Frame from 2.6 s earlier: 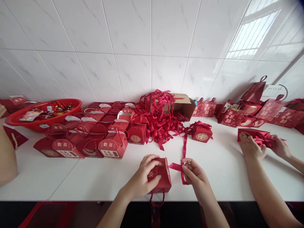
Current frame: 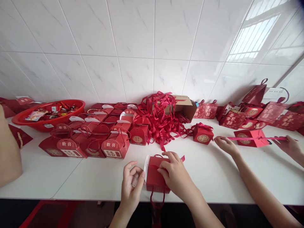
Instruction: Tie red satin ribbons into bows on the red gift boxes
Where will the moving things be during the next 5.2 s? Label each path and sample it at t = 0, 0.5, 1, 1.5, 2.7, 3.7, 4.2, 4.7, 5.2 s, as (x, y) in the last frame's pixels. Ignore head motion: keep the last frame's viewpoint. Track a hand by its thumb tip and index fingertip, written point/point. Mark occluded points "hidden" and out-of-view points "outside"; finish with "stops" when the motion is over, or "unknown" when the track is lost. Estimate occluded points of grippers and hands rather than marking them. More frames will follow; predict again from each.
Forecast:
red satin ribbon: (182, 160) (182, 159) (154, 164) (158, 162) (154, 163) (160, 164) (160, 165) (160, 163) (161, 163)
left hand: (143, 172)/(137, 164) (144, 172)/(138, 165) (146, 173)/(140, 165) (145, 174)/(139, 165) (148, 162)/(145, 173) (148, 162)/(143, 172) (141, 164)/(137, 168) (144, 182)/(146, 179) (126, 162)/(127, 158)
right hand: (162, 167)/(159, 172) (163, 166)/(159, 171) (162, 165)/(158, 169) (164, 166)/(160, 170) (158, 168)/(155, 168) (174, 168)/(173, 176) (185, 167)/(182, 160) (178, 172)/(174, 180) (196, 161)/(193, 159)

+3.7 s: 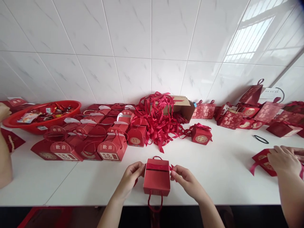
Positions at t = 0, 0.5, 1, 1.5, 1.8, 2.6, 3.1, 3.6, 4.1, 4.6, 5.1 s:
red satin ribbon: (158, 167) (158, 167) (158, 165) (159, 165) (160, 166) (160, 168) (161, 170) (161, 171) (164, 144) (160, 149) (157, 148)
left hand: (146, 165)/(141, 175) (138, 167)/(134, 171) (142, 186)/(144, 182) (123, 165)/(125, 161) (115, 161)/(113, 162) (138, 132)/(137, 131) (143, 142)/(143, 139) (147, 139)/(148, 138) (161, 146)/(162, 148) (166, 150)/(167, 147) (155, 142)/(157, 136)
right hand: (172, 170)/(172, 179) (184, 169)/(181, 162) (177, 174)/(172, 182) (195, 163)/(192, 160) (203, 160)/(199, 158) (186, 138)/(181, 141) (192, 136)/(186, 139) (187, 134)/(179, 136) (174, 141)/(167, 136) (169, 147)/(162, 147) (171, 150)/(159, 151)

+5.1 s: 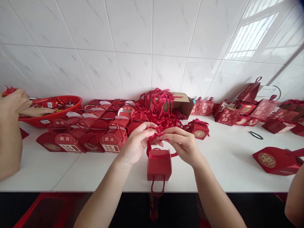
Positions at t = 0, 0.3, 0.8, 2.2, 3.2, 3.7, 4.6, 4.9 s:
red satin ribbon: (157, 137) (156, 138) (160, 154) (160, 161) (170, 157) (162, 157) (157, 159) (160, 151)
left hand: (155, 132)/(157, 127) (154, 131)/(157, 130) (129, 151)/(128, 152) (155, 162)/(151, 162) (164, 162)/(161, 154) (160, 156)/(157, 150) (158, 151)/(157, 161) (161, 148)/(164, 139)
right hand: (170, 139)/(158, 139) (170, 137)/(160, 137) (196, 153)/(193, 154) (171, 163)/(171, 153) (178, 157)/(174, 160) (165, 159)/(161, 157) (160, 157)/(156, 157) (160, 157)/(158, 161)

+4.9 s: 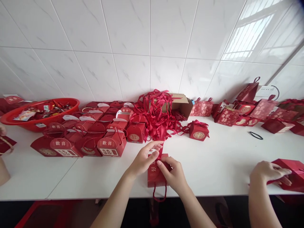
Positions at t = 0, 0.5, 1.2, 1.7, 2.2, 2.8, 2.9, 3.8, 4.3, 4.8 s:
red gift box with red cord handles: (158, 171) (158, 172) (157, 173) (157, 175) (158, 178) stops
red satin ribbon: (160, 155) (158, 155) (158, 159) (159, 163) (161, 169) (160, 171) (160, 171) (161, 177) (159, 175) (159, 174)
left hand: (160, 152)/(163, 142) (155, 161)/(153, 163) (154, 160)/(155, 160) (155, 164)/(157, 167) (156, 166)/(158, 168) (149, 166)/(149, 168) (148, 166)/(148, 168) (154, 176)/(153, 176) (153, 170)/(153, 172) (156, 169)/(152, 177)
right hand: (159, 161)/(157, 165) (161, 161)/(161, 157) (158, 163)/(157, 170) (165, 161)/(159, 160) (165, 169)/(162, 161) (166, 164)/(155, 165) (166, 166)/(154, 168) (165, 171)/(155, 179) (164, 169)/(156, 175) (165, 169)/(155, 177)

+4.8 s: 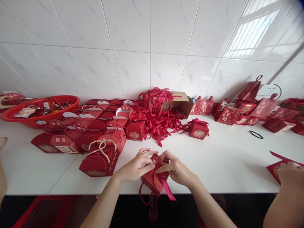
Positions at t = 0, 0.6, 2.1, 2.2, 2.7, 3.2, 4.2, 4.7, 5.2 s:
red gift box with red cord handles: (155, 175) (155, 176) (153, 177) (152, 177) (154, 177) (154, 177) (175, 166) (234, 134) (234, 134)
red satin ribbon: (158, 172) (158, 171) (158, 168) (157, 169) (156, 170) (157, 170) (178, 161) (237, 126) (237, 126)
red gift box with gold rope handles: (100, 160) (100, 160) (100, 160) (100, 160) (100, 160) (100, 160) (100, 160) (125, 174) (142, 165)
left hand: (155, 166)/(151, 174) (154, 163)/(152, 166) (157, 164)/(156, 164) (157, 162)/(154, 166) (158, 167)/(154, 168) (160, 167)/(153, 172) (101, 168)/(86, 158) (123, 184)/(117, 166) (143, 179)/(134, 159)
right hand: (164, 166)/(154, 174) (164, 166)/(154, 174) (163, 160)/(164, 162) (162, 161)/(165, 163) (164, 157)/(171, 158) (164, 156)/(173, 158) (180, 177)/(184, 153) (169, 151)/(168, 149) (160, 146)/(163, 147)

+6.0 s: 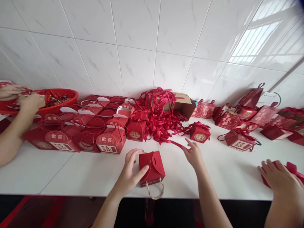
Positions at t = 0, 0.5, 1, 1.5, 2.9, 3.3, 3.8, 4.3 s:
red gift box with gold rope handles: (152, 168) (152, 168) (154, 168) (155, 167) (152, 171) (153, 174) (154, 175) (155, 175)
red satin ribbon: (178, 145) (198, 151) (184, 167) (167, 160) (172, 163) (176, 158) stops
left hand: (146, 164)/(143, 150) (147, 169)/(148, 157) (152, 164)/(154, 160) (153, 164)/(156, 158) (138, 165)/(137, 165) (140, 167)/(137, 166) (141, 170)/(139, 168) (140, 165)/(139, 164)
right hand: (185, 147)/(184, 143) (212, 157)/(208, 162) (180, 156)/(179, 151) (169, 154)/(170, 152) (177, 154)/(174, 164) (151, 161)/(150, 168) (152, 159)/(154, 169) (151, 160)/(151, 168)

